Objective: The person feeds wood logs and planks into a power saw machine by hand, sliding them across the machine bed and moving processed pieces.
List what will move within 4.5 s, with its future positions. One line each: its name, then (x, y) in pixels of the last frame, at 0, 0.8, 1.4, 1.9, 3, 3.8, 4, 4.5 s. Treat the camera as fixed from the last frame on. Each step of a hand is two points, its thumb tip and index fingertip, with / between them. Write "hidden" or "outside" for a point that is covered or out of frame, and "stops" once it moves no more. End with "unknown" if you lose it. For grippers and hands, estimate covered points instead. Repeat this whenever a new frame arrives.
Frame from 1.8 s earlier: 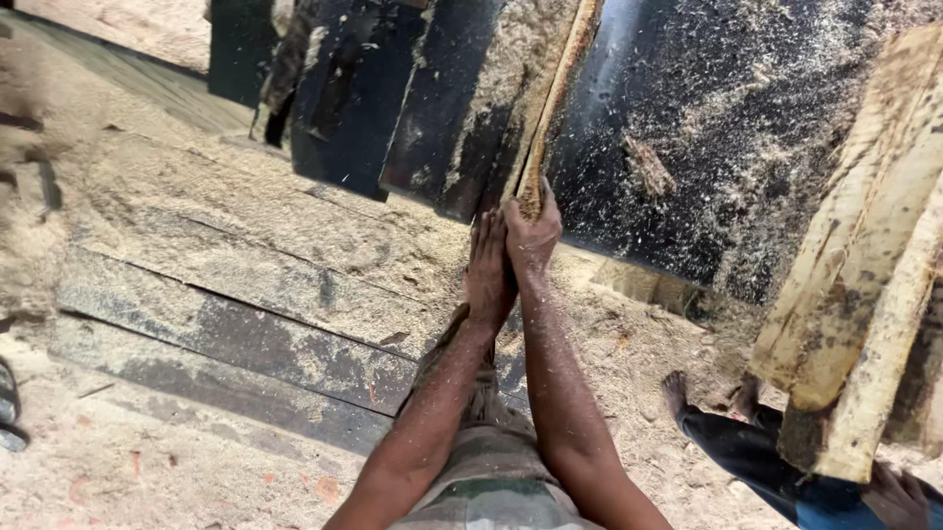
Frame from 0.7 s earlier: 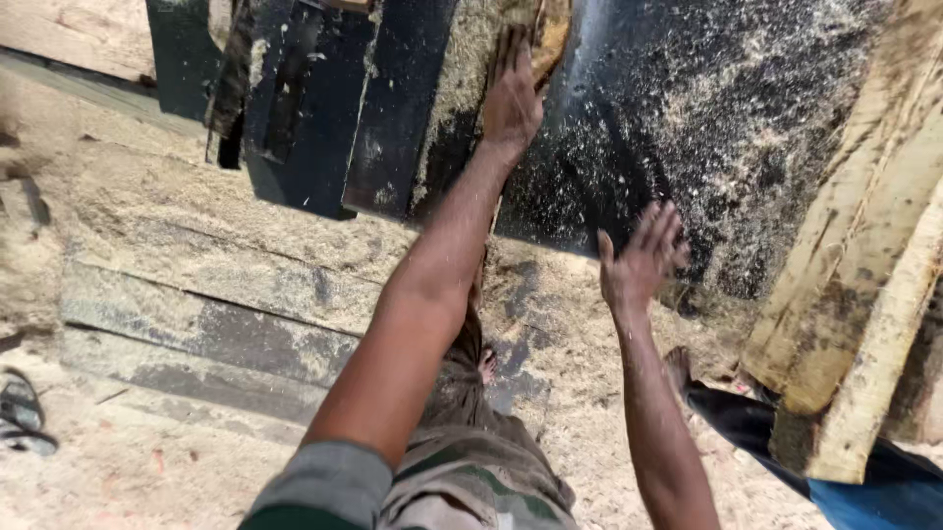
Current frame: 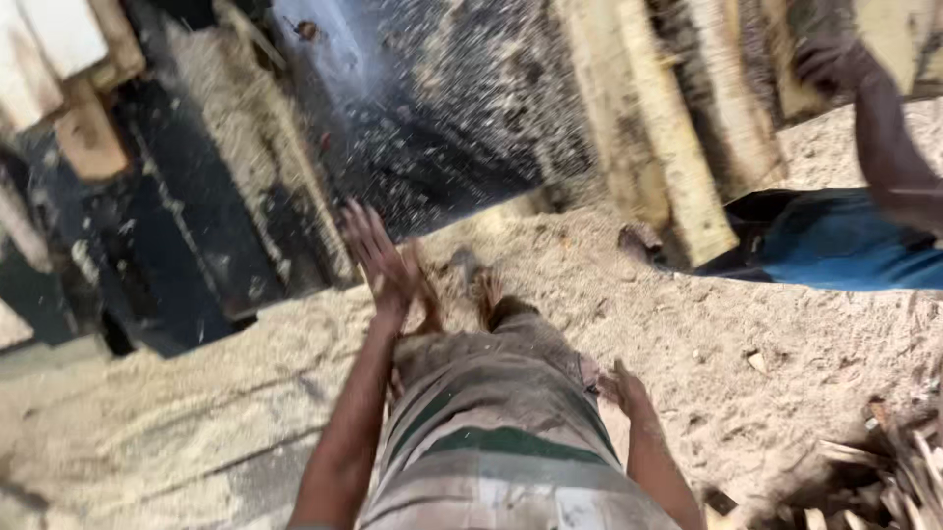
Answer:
pale yellow curved log: (666, 118) (587, 107) (432, 205) (381, 224) (316, 150) (339, 116) (336, 116) (324, 64)
left hand: (408, 243)/(360, 219) (598, 179)/(588, 189) (470, 358)/(459, 348) (452, 358)/(443, 355) (419, 258)/(340, 237) (411, 237)/(370, 207) (384, 234)/(366, 205) (352, 157)/(329, 126)
right hand: (615, 351)/(601, 363) (606, 235)/(595, 229) (457, 307)/(469, 270) (430, 309)/(442, 272) (381, 212)/(394, 182) (418, 182)/(421, 161) (406, 177)/(412, 160) (376, 93)/(393, 77)

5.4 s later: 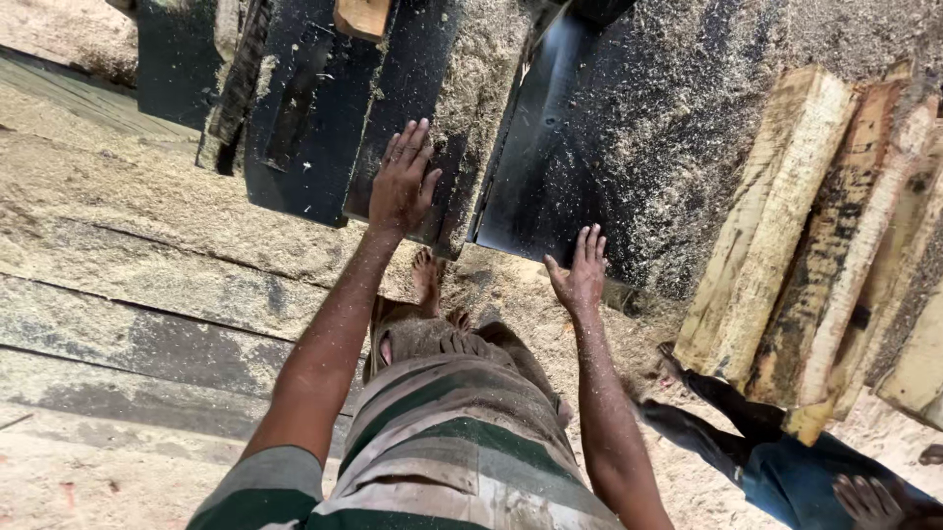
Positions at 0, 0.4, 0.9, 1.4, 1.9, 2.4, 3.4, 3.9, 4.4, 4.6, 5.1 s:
pale yellow curved log: hidden hidden (627, 151) (561, 229) (501, 206) (511, 97) (516, 73) (522, 38) (571, 48) stops
left hand: (439, 172)/(434, 144) (451, 188)/(442, 152) (499, 315)/(490, 292) (474, 376)/(477, 378) (433, 366)/(439, 361) (493, 290)/(447, 222) (476, 199)/(481, 162) (490, 86)/(479, 62) (424, 182)/(407, 144) (429, 179)/(410, 143) (440, 242)/(422, 211)
right hand: (546, 258)/(590, 227) (566, 252)/(597, 229) (602, 196)/(655, 178) (478, 317)/(527, 285) (437, 302)/(484, 268) (450, 228)/(504, 200) (516, 154)/(523, 138) (566, 175)/(576, 157) (568, 259)/(589, 234) (567, 252)/(589, 226) (563, 271)/(585, 244)

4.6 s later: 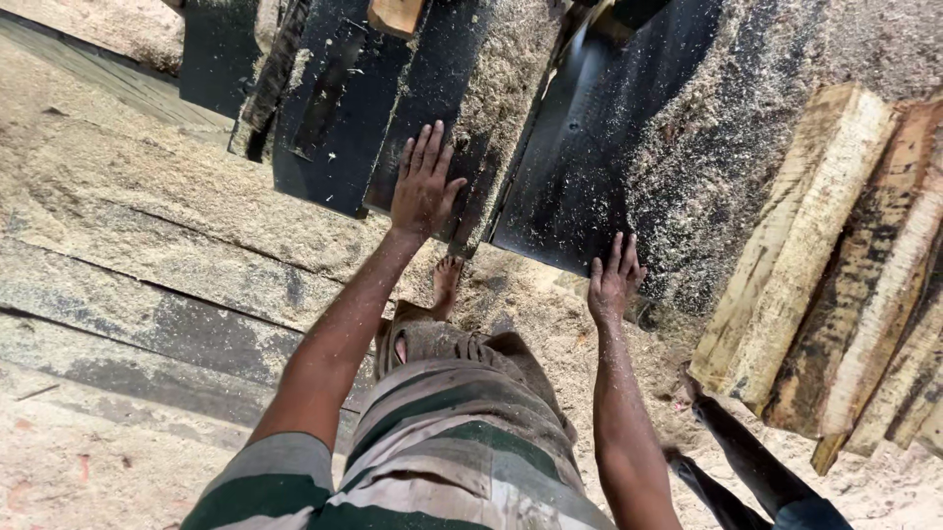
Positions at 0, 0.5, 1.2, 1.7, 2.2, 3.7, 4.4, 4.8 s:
pale yellow curved log: (607, 21) (607, 21) (628, 242) (521, 192) (535, 108) (536, 48) (531, 57) hidden
left hand: (465, 177)/(448, 142) (471, 240)/(455, 209) (547, 368)/(537, 360) (463, 358)/(463, 353) (487, 293)/(457, 260) (500, 168)/(512, 130) (445, 124)/(452, 105) (385, 99)/(367, 93)
right hand: (596, 259)/(621, 234) (591, 278)/(615, 253) (561, 281)/(574, 270) (464, 269)/(499, 242) (477, 207)/(525, 196) (544, 135)/(538, 132) (542, 281)/(546, 260) (328, 403)/(305, 318)

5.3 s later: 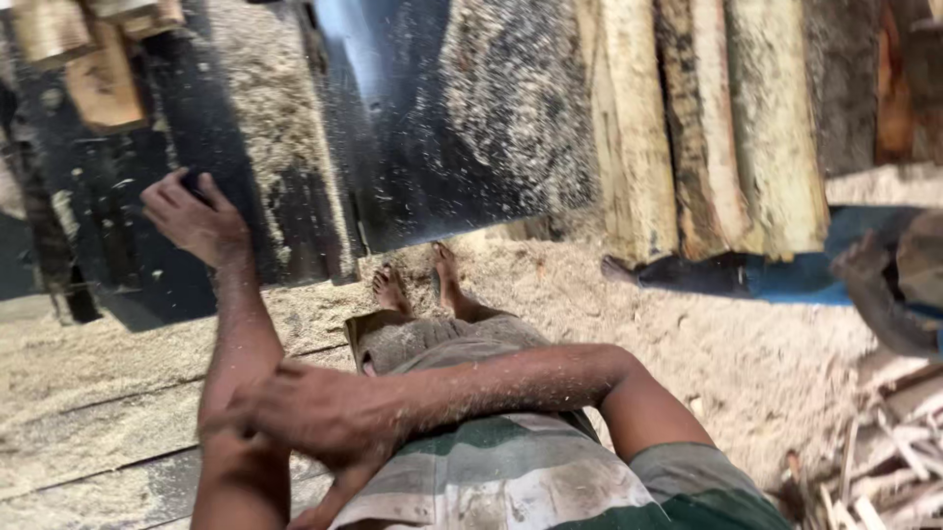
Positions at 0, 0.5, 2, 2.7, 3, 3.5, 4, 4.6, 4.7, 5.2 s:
pinkish ridged-bark log: (715, 110) (715, 110) (437, 174) (408, 149) (387, 103) (373, 49) (365, 21) (350, 9) (353, 6) outside
left hand: (201, 173)/(181, 175) (206, 184)/(184, 180) (475, 344)/(435, 305) (449, 289)/(430, 277) (442, 258)/(413, 245) (419, 173)/(379, 140) (415, 112)/(359, 81) (392, 120)/(364, 87) (383, 105)/(355, 73) (390, 152)/(365, 137)
right hand: (299, 515)/(210, 409) (530, 198)/(550, 158) (438, 310)/(471, 252) (416, 263)/(445, 207) (406, 229)/(438, 167) (387, 154)/(422, 93) (377, 80)/(413, 26) (391, 49)/(398, 34) (392, 41)/(400, 29) outside

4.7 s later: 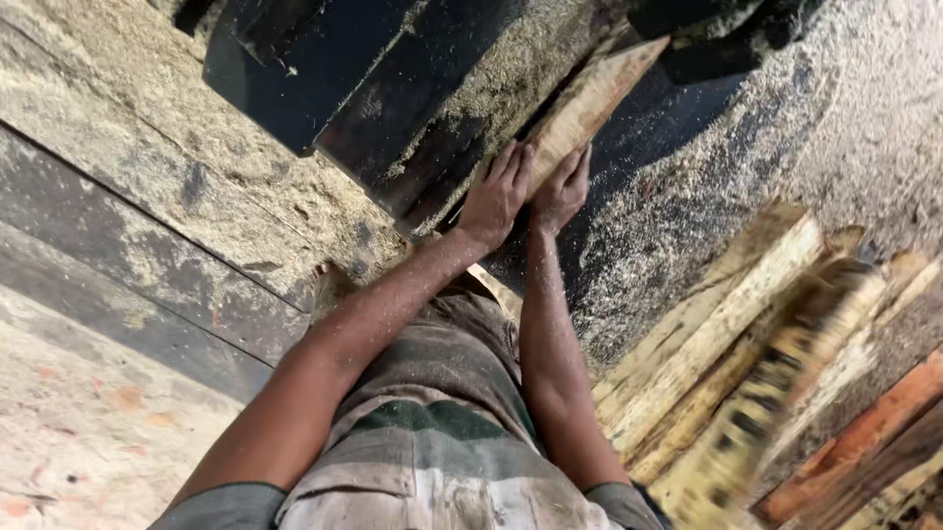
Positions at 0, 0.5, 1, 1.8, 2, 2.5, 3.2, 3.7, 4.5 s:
pinkish ridged-bark log: (585, 106) (624, 85) (617, 124) (607, 187) (557, 223) (480, 192) (494, 103) (514, 106) (568, 55)
left hand: (513, 179)/(525, 140) (481, 230)/(477, 198) (360, 305)/(344, 286) (368, 322)/(366, 298) (403, 335)/(394, 296) (380, 302)/(372, 284) (438, 231)/(426, 141) (436, 237)/(432, 170) (499, 100)/(524, 57)
right hand: (575, 152)/(586, 143) (667, 70)/(676, 71) (663, 139)/(705, 160) (572, 211)/(625, 218) (502, 249)/(555, 252) (401, 240)/(476, 236) (441, 130)/(497, 120) (488, 153)/(511, 137) (592, 73)/(585, 71)

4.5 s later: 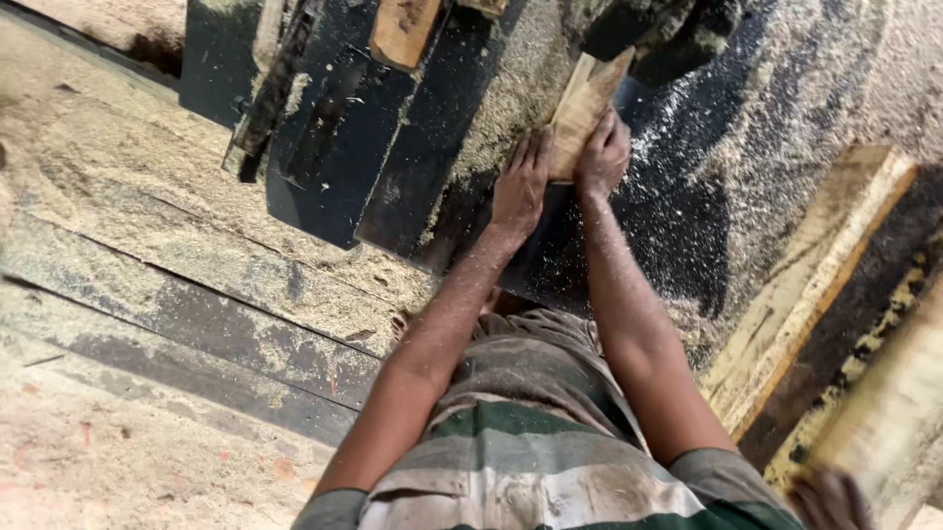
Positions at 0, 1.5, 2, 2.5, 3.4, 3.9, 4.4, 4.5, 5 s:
pinkish ridged-bark log: (585, 106) (623, 187) (535, 225) (548, 142) (545, 142) (571, 64) (586, 64) (580, 76) (552, 136)
left hand: (532, 164)/(543, 124) (472, 329)/(464, 310) (461, 361)/(474, 336) (482, 278)/(466, 244) (493, 257)/(490, 222) (526, 146)/(531, 101) (450, 291)/(451, 267) (443, 299)/(438, 283) (397, 304)/(391, 292)
right hand: (613, 111)/(607, 111) (607, 196)/(665, 189) (485, 258)/(546, 243) (503, 179)/(543, 159) (537, 224)/(536, 203) (584, 108)/(581, 95) (650, 40)/(656, 43) (652, 34)/(661, 37) (561, 229)/(577, 204)

